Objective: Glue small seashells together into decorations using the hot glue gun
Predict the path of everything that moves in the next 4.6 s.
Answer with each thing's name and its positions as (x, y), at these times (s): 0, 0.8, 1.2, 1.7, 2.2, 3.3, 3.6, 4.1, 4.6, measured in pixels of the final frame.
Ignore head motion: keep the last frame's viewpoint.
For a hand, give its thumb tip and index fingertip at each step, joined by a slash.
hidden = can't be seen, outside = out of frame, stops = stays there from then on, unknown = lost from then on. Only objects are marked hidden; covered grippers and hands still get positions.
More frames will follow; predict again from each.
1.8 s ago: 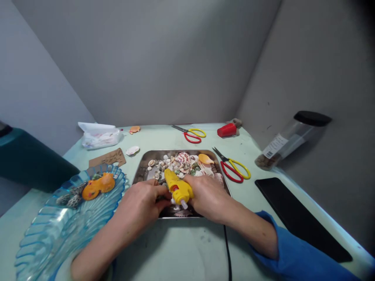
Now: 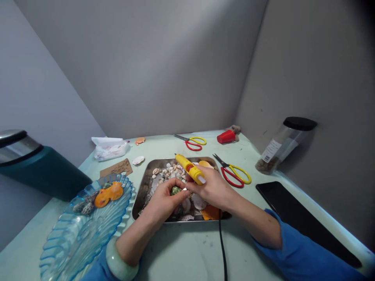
yellow hot glue gun: (191, 169) (202, 159) (202, 163) (198, 165) (201, 165) (210, 175) (210, 177) (211, 176) (212, 175)
green spiral seashell: (176, 190) (182, 182) (181, 184) (178, 182) (180, 186) (179, 200) stops
small silver metal clip: hidden (187, 177) (179, 181) hidden hidden (173, 179) (171, 178) (172, 181) (168, 178)
left hand: (192, 189)/(185, 191) (184, 185)/(185, 175) (183, 183)/(182, 177) (183, 182)/(183, 179) (187, 188)/(186, 181) (175, 180)/(176, 179) (172, 180)/(173, 179) (173, 180)/(174, 180) (169, 178)/(170, 175)
right hand: (185, 183)/(189, 182) (186, 173)/(191, 173) (184, 175)/(189, 174) (182, 179)/(186, 177) (183, 177)/(187, 176) (202, 187)/(201, 193) (200, 189)/(203, 198) (201, 186)/(201, 195) (203, 186)/(201, 192)

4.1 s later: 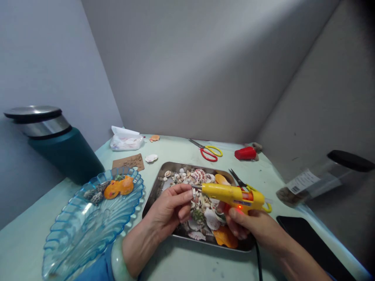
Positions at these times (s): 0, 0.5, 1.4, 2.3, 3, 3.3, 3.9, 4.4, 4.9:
right hand: (228, 207)/(220, 214) (230, 207)/(220, 211) (226, 212)/(220, 217) (226, 211)/(221, 218) (226, 214)/(224, 224) (226, 210)/(219, 216) (226, 214)/(224, 223) (226, 208)/(219, 212) (226, 213)/(222, 222)

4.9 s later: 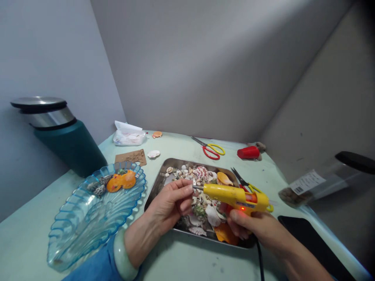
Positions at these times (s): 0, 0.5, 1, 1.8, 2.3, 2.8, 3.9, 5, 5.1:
yellow hot glue gun: (241, 199) (241, 196) (239, 197) (240, 196) (240, 196) (240, 194) hidden (208, 211) (208, 211)
green spiral seashell: (200, 210) (200, 210) (200, 210) (200, 210) (200, 210) (200, 210) hidden (200, 184) (200, 185)
small silver metal clip: (195, 183) (196, 188) (193, 185) (196, 190) (196, 189) (196, 189) (181, 181) (194, 185) (194, 185)
left hand: (197, 188)/(193, 186) (198, 190)/(194, 188) (195, 186)/(192, 184) (198, 189)/(193, 190) (198, 191)/(194, 190) (199, 190)/(196, 191) (186, 180)/(181, 179) (195, 184)/(192, 188) (195, 185)/(192, 188)
right hand: (228, 210)/(224, 218) (227, 206)/(225, 216) (226, 208)/(223, 217) (228, 205)/(221, 210) (228, 206)/(222, 211) (226, 203)/(220, 207) (193, 210)/(193, 212) (202, 190)/(202, 181) (202, 191)/(201, 182)

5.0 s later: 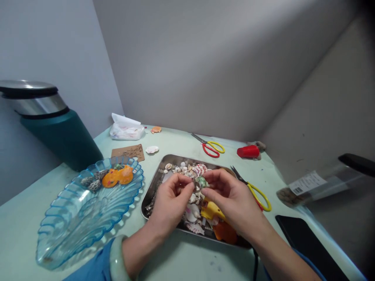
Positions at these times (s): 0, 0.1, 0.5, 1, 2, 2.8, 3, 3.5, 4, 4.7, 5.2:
green spiral seashell: (202, 183) (201, 183) (200, 185) (200, 186) (199, 186) (202, 181) (198, 184) (197, 186) (194, 187) (197, 184) (201, 183)
small silver metal clip: (195, 183) (195, 183) (195, 184) (196, 188) hidden hidden hidden hidden hidden (202, 184) (205, 183)
left hand: (195, 182)/(192, 186) (195, 183)/(192, 186) (194, 186)/(193, 188) (197, 187)/(194, 193) (198, 188)/(194, 192) (193, 178)/(191, 178) (201, 183)/(199, 180) (202, 183)/(199, 180) (202, 187)/(199, 181) (202, 184)/(201, 176) (203, 184)/(201, 178)
right hand: (202, 188)/(203, 179) (202, 189)/(202, 180) (204, 190)/(202, 183) (204, 191)/(203, 185) (205, 191)/(203, 187) (205, 186)/(204, 179) (203, 185)/(202, 181) (202, 191)/(197, 182) (201, 193)/(195, 183) (205, 188)/(200, 178) (207, 187)/(202, 177)

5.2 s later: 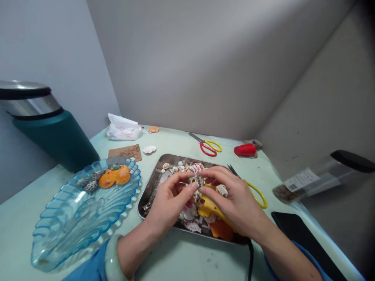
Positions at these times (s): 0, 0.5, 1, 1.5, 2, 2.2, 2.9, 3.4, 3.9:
small silver metal clip: (200, 182) (202, 185) (202, 185) (200, 182) (207, 178) (206, 177) (204, 182) stops
left hand: (198, 183)/(197, 177) (202, 186)/(200, 178) (202, 189)/(202, 178) (197, 181)/(198, 175) (193, 193)/(187, 197) (180, 211)/(173, 209) (180, 210)/(181, 213) (177, 203)/(180, 205) (176, 208)/(186, 209)
right hand: (203, 186)/(198, 176) (205, 190)/(200, 178) (205, 189)/(202, 183) (199, 191)/(199, 177) (208, 186)/(206, 175) (209, 186)/(207, 174) (206, 189)/(204, 179) stops

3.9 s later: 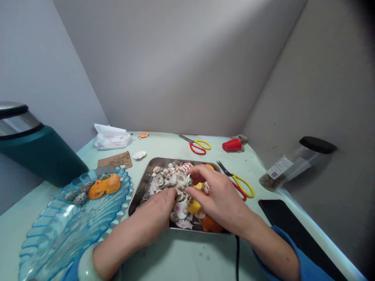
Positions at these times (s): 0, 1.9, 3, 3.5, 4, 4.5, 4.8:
green spiral seashell: (183, 181) (173, 253) (176, 189) (175, 190) (176, 187) (179, 196) (179, 194)
small silver metal clip: (188, 180) (186, 255) (181, 191) (182, 190) (182, 189) (183, 196) (183, 195)
left hand: (166, 209)/(175, 209) (206, 262)/(187, 269) (170, 182)/(180, 184) (179, 200)/(181, 179) (177, 196)/(181, 178) (179, 201)/(187, 195) (179, 199)/(190, 187)
right hand: (190, 188)/(187, 178) (193, 241)/(178, 228) (184, 197)/(177, 185) (188, 195)/(179, 187) (189, 193)/(175, 181) (188, 199)/(179, 196) (186, 200)/(177, 192)

